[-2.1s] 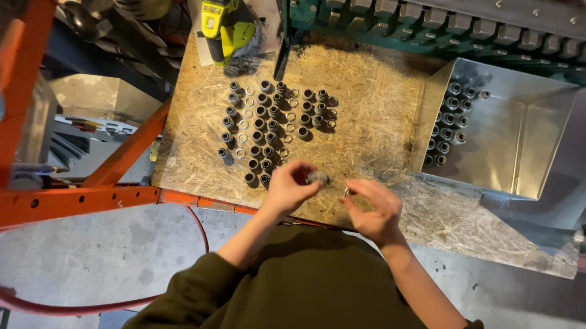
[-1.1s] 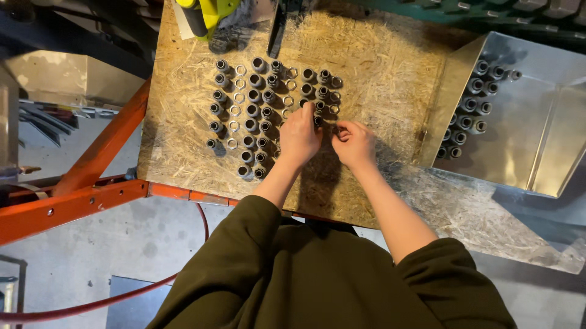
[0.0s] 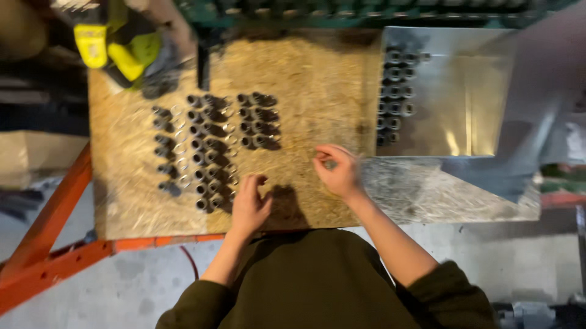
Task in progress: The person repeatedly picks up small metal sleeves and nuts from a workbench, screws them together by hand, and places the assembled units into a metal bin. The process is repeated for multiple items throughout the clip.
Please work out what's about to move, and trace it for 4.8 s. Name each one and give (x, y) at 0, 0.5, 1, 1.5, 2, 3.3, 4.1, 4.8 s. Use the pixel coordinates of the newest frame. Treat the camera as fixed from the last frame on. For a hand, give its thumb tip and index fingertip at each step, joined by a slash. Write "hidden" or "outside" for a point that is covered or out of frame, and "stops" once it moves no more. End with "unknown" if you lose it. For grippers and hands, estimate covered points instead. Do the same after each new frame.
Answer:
gray threaded fitting body: (425, 58) (421, 57) (438, 67) (338, 180) (278, 211) (269, 216) stops
left hand: (272, 197)/(268, 180) (281, 197)/(281, 184) (269, 215)/(273, 198) (302, 205)/(305, 181) (276, 220)/(272, 202) (274, 219)/(267, 203) (269, 205)/(266, 218) (275, 228)/(267, 191)
right hand: (316, 158)/(318, 147) (426, 79)/(424, 52) (424, 68)/(438, 55) (344, 176)/(345, 166) (281, 210)/(281, 196) (274, 221)/(276, 207) (275, 220)/(280, 205) (276, 216)/(280, 202)

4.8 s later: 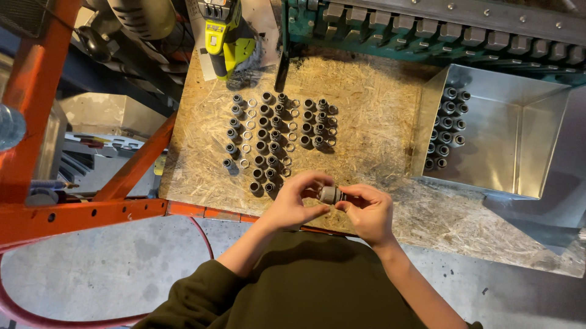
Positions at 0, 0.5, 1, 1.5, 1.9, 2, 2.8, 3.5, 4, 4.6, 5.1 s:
gray threaded fitting body: (334, 195) (335, 196) (336, 193) (337, 192) (336, 189) (339, 187) (354, 202) (333, 204) (333, 203) stops
gray cap nut sleeve: (327, 195) (326, 196) (328, 192) (329, 192) (317, 184) (314, 180) (307, 153) stops
left hand: (333, 211)/(331, 177) (335, 211)/(332, 179) (335, 204)/(334, 180) (336, 204)/(333, 173) (321, 174)/(316, 190) (321, 176)/(316, 182) (308, 164)/(301, 152) (337, 202)/(333, 200) (336, 209)/(330, 198) (335, 211)/(330, 199) (333, 211)/(329, 192)
right hand: (333, 202)/(340, 190) (334, 203)/(340, 190) (334, 201)/(342, 187) (336, 199)/(345, 185) (336, 197)/(346, 184) (338, 195)/(348, 182) (357, 207)/(362, 197) (336, 210)/(341, 196) (340, 206)/(340, 195) (337, 215)/(340, 196) (340, 208)/(339, 201)

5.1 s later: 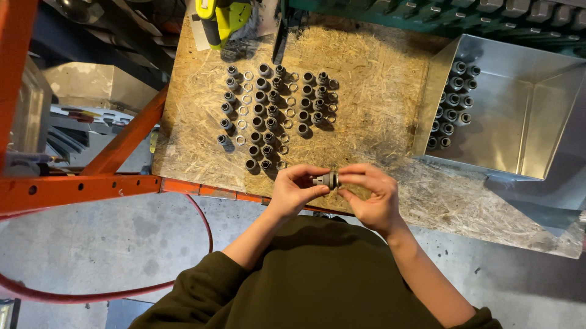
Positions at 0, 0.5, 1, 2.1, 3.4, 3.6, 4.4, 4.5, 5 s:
gray threaded fitting body: (325, 180) (327, 179) (328, 177) (326, 175) (313, 135) stops
thin metal lock nut: (336, 180) (337, 179) (341, 175) (337, 174) (328, 136) stops
gray hex fitting: (464, 118) (464, 118) (464, 118) (464, 118) (464, 118) (464, 118) (460, 126) (466, 127) (392, 162)
left hand: (330, 189)/(326, 170) (331, 189)/(327, 167) (334, 188)/(329, 167) (334, 185)/(329, 165) (317, 152)/(307, 135) (324, 171)/(321, 156) (337, 187)/(340, 179) (334, 189)/(337, 180) (356, 180)/(356, 155)
right hand: (336, 187)/(336, 179) (337, 183)/(337, 170) (336, 186)/(343, 161) (335, 182)/(335, 170) (326, 143)/(329, 132) (348, 152)/(349, 140) (448, 134)/(458, 123) (448, 133)/(460, 124) (375, 174)/(389, 153)

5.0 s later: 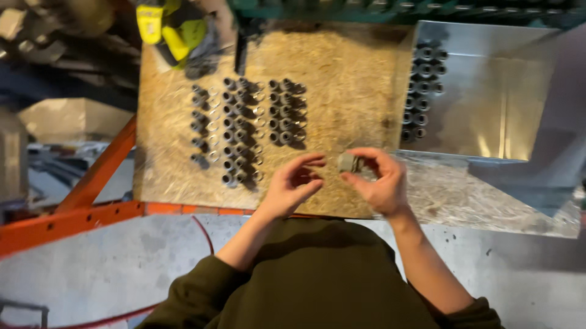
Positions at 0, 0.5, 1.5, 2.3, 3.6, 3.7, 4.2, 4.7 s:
gray hex fitting: (349, 163) (291, 191) (279, 192) (278, 195) (280, 193) stops
left hand: (323, 182)/(322, 157) (302, 199)/(297, 174) (294, 192)/(292, 176) stops
right hand: (342, 174)/(353, 152) (298, 199)/(304, 177) (290, 200)/(289, 182) (292, 204)/(289, 190) (291, 207)/(287, 182) (293, 201)/(292, 183) (289, 207)/(290, 176) (297, 200)/(291, 184)

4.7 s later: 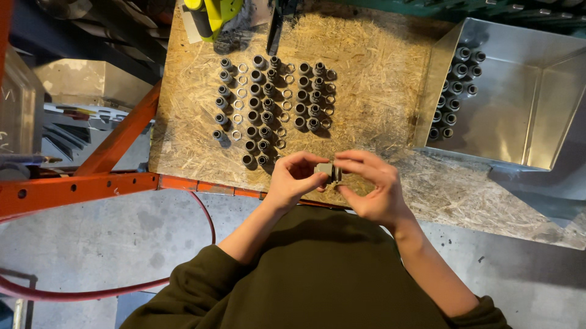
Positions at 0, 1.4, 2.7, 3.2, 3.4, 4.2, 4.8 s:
gray hex fitting: (326, 172) (334, 170) (342, 113) (350, 78) stops
thin metal lock nut: (337, 173) (344, 172) (383, 131) (368, 85) (365, 83) stops
left hand: (328, 176)/(326, 162) (336, 174)/(335, 161) (352, 122)/(345, 107) (342, 89)/(345, 78) (342, 87)/(345, 77) (341, 129)/(339, 112) (359, 180)/(369, 171)
right hand: (334, 182)/(332, 165) (340, 180)/(342, 164) (371, 138)/(381, 123) (364, 93)/(365, 78) (363, 86)/(363, 77) (419, 103)/(428, 85) (460, 140)/(469, 122)

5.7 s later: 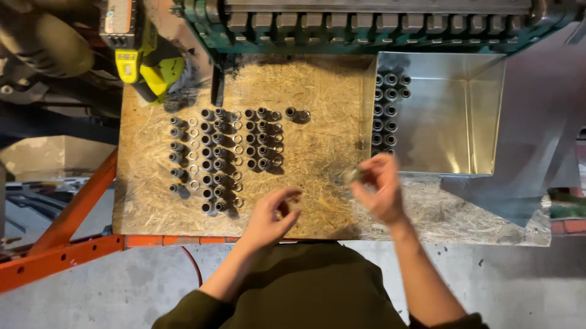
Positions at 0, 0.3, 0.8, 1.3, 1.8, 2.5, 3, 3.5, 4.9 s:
gray hex fitting: (355, 175) (310, 194) (291, 204) (287, 209) (288, 214) stops
left hand: (297, 210)/(301, 194) (308, 206)/(308, 184) (293, 218)/(289, 195) (289, 219)/(286, 199) (289, 225)/(286, 203) (288, 228)/(285, 206) (289, 227)/(285, 206) stops
right hand: (352, 181)/(366, 163) (311, 208)/(321, 188) (292, 210)/(295, 197) (286, 222)/(289, 204) (289, 223)/(289, 208) (288, 222)/(289, 210) (286, 237)/(293, 201) (289, 227)/(289, 211) (295, 221)/(294, 209)

